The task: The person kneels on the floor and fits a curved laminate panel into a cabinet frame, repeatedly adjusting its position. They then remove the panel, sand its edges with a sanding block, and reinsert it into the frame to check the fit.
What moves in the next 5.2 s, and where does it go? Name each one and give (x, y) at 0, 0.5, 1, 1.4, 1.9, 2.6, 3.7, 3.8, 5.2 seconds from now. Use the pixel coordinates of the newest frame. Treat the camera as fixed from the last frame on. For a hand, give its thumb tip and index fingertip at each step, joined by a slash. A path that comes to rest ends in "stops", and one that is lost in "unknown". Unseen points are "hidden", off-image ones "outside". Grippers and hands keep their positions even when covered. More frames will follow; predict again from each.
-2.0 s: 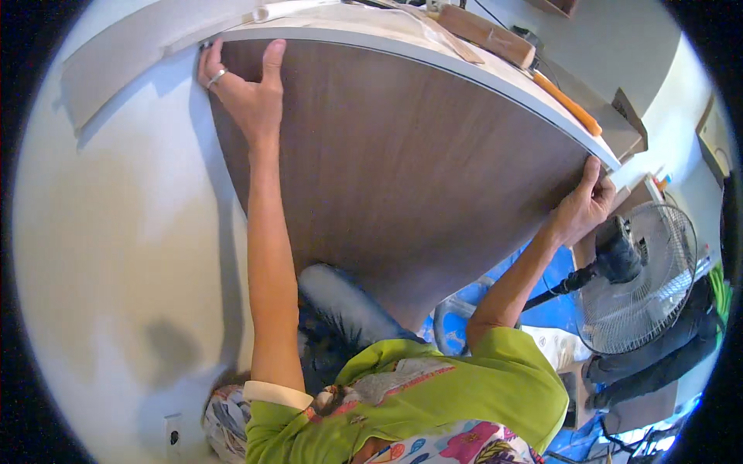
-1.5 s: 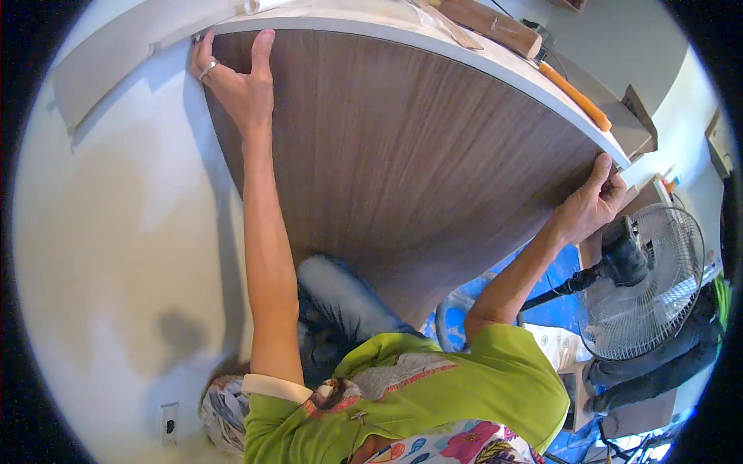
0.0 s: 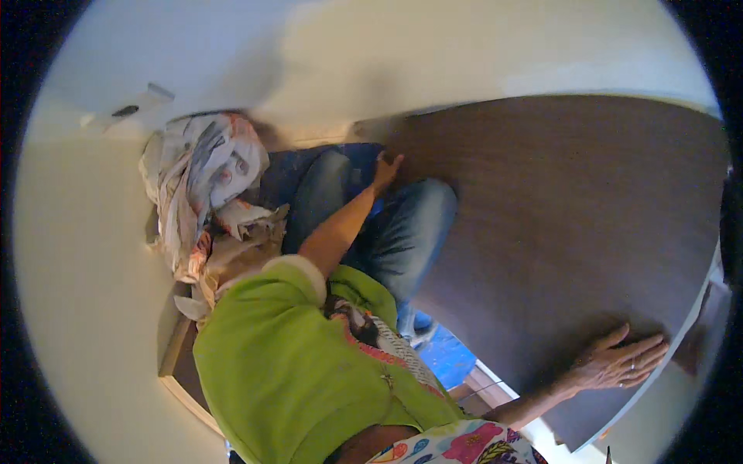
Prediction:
brown wood-grain laminate panel: (534, 238) (535, 236) (558, 236) (593, 268) (585, 267) (580, 269) (575, 337) (574, 338) (563, 307)
left hand: (404, 157)/(392, 148) (410, 156)/(400, 149) (421, 148)/(420, 131) (627, 218)/(665, 211) (664, 233)/(703, 197) (677, 227)/(700, 132) (672, 291)/(721, 212) (671, 291)/(720, 210) unknown
right hand: (632, 322)/(665, 333) (631, 320)/(663, 332) (623, 323)/(656, 335) (611, 309)/(652, 320) (612, 312)/(652, 322) (612, 308)/(651, 317) (584, 361)/(616, 369) (582, 364)/(613, 372) (577, 428)/(574, 423)

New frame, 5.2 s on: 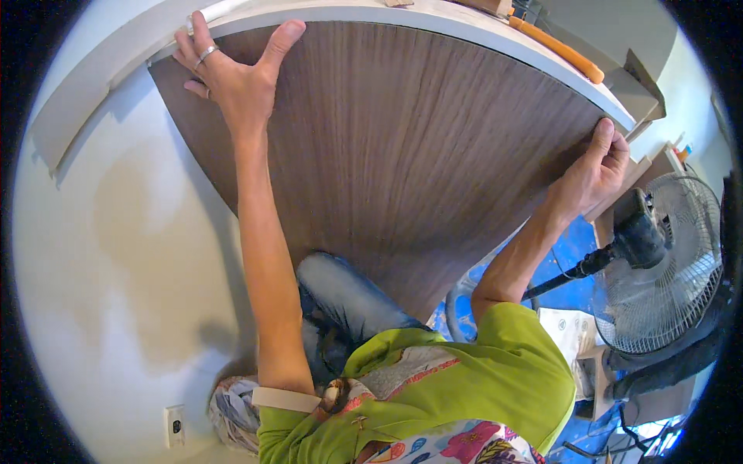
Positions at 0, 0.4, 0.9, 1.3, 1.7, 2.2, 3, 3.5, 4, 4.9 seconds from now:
brown wood-grain laminate panel: (389, 174) (393, 170) (374, 177) (364, 182) (361, 185) (352, 194) (332, 195) (323, 195) (328, 191) (350, 184)
right hand: (607, 122)/(599, 127) (608, 118)/(603, 124) (475, 121)/(482, 75) (467, 113)/(459, 61) (429, 111)/(407, 54) (433, 109)/(411, 51) (438, 101)/(416, 49) (437, 95)/(418, 47) (441, 97)/(419, 46) (361, 95)/(328, 47)

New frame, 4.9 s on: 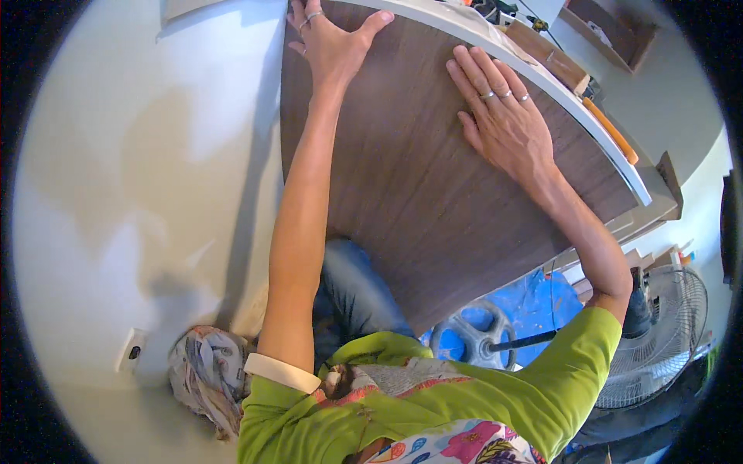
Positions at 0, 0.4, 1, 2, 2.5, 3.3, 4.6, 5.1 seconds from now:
brown wood-grain laminate panel: (424, 180) (417, 179) (406, 178) (405, 173) (428, 164) (423, 162) (412, 170) (406, 179)
left hand: (385, 16)/outside (405, 24)/outside (423, 23)/outside (414, 25)/outside (422, 32)/outside (421, 29)/outside unknown
right hand: (462, 113)/(455, 65) (441, 105)/(431, 56) (494, 120)/(477, 74) (508, 131)/(500, 98) (544, 155)/(537, 120) (572, 172)/(569, 145) (512, 75)/(525, 74) (494, 66)/(508, 64)

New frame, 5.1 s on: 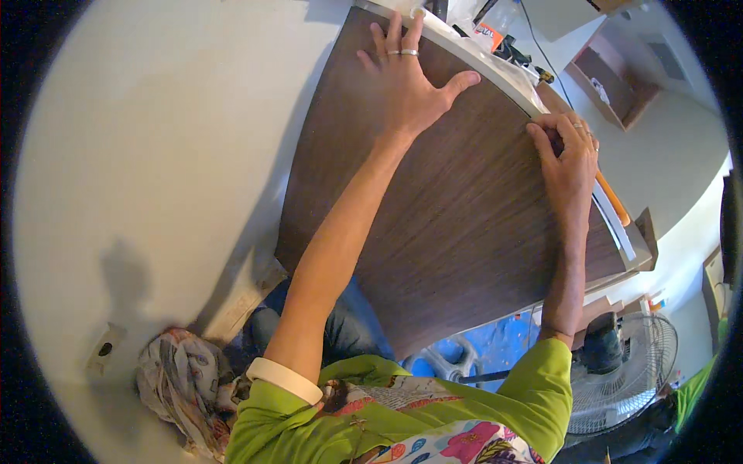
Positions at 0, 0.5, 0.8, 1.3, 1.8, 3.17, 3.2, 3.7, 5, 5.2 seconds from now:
brown wood-grain laminate panel: (432, 215) (432, 215) (435, 209) (429, 218) (426, 232) (446, 218) (454, 212) (501, 268) (604, 409) (616, 439)
wooden sanding block: (555, 104) (555, 104) (555, 104) (555, 104) (555, 104) (555, 104) (555, 104) (562, 113) (713, 267) hidden
left hand: (472, 70)/(417, 12) (382, 114)/(353, 84) (339, 191)/(319, 173) (321, 221)/(300, 212) (311, 250)/(305, 249) (505, 134)/(510, 117) (508, 136)/(508, 122) (470, 230)/(478, 228) (603, 377)/(613, 373) (622, 421)/(631, 418)
right hand: (531, 127)/(542, 127) (524, 119)/(534, 122) (525, 116)/(534, 118) (533, 112)/(540, 113) (547, 109)/(555, 103) (527, 140)/(533, 137) (527, 145)/(533, 142) (585, 132)/(586, 114) unknown

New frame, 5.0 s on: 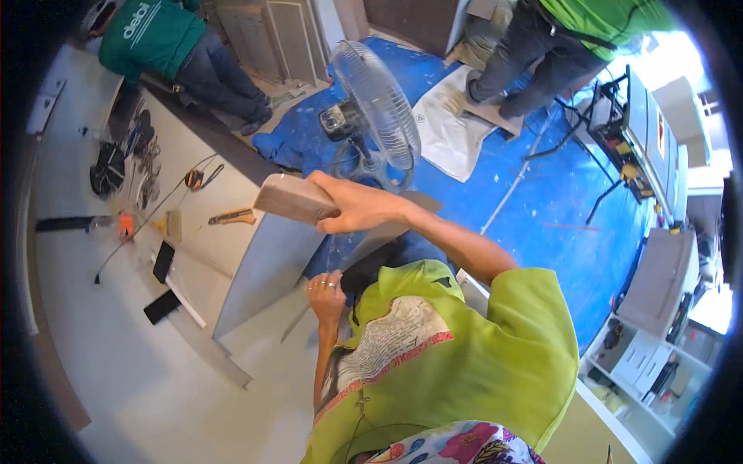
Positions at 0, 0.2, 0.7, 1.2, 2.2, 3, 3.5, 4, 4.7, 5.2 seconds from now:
brown wood-grain laminate panel: (366, 244) (392, 236) (468, 191) (525, 194) (561, 161) (617, 203) (643, 253) (656, 310) (693, 326) (705, 298)
wooden sanding block: (297, 201) (368, 149) (536, 94) (619, 157) (607, 193) (634, 232) (653, 274) (676, 345) hidden hidden
left hand: (339, 277)/(339, 274) (367, 263)/(369, 259) (443, 204)/(447, 201) (519, 197)/(521, 194) (599, 184)/(599, 183) (636, 237)/(636, 234) (658, 276)/(659, 278) (628, 275)/(625, 272) (652, 293)/(642, 291) (682, 268)/(677, 271)
right hand: (320, 229)/(309, 194) (385, 192)/(370, 154) (525, 124)/(527, 100) (623, 161)/(616, 154) (598, 212)/(611, 202) (625, 243)/(636, 243) (646, 280)/(655, 283) (675, 340)/(679, 350) unknown

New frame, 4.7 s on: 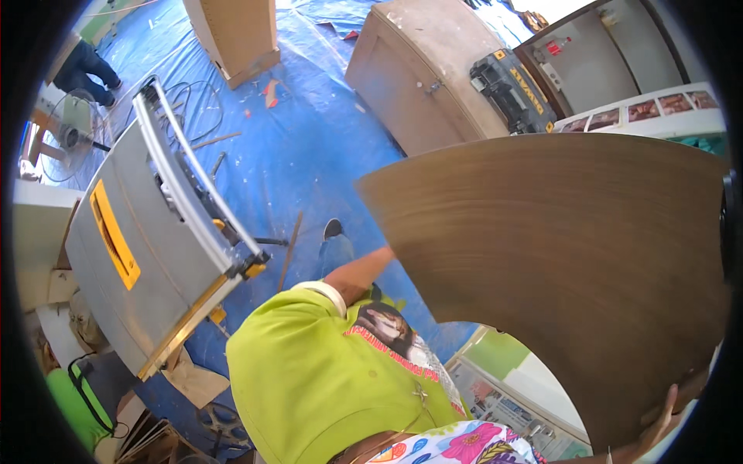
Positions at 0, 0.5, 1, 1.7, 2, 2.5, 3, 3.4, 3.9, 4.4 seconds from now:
brown wood-grain laminate panel: (557, 249) (544, 101) (514, 7) (463, 6) (450, 17) (443, 25) (439, 23) stops
wooden sanding block: (679, 394) (682, 192) (610, 98) (431, 53) (397, 37) (392, 38) (363, 38) (380, 50) (400, 61) (385, 46)
left hand: (426, 228)/(413, 227) (432, 119)/(433, 124) outside outside outside (506, 26)/(513, 26) (412, 45)/(423, 55) (407, 47)/(419, 56) stops
right hand: (681, 383)/(679, 393) (675, 176)/(687, 185) (603, 84)/(616, 98) (436, 43)/(434, 62) (406, 31)/(401, 48) (404, 36)/(395, 47) (372, 36)/(368, 49) (388, 52)/(383, 56) (411, 61)/(405, 72) (392, 45)/(387, 55)

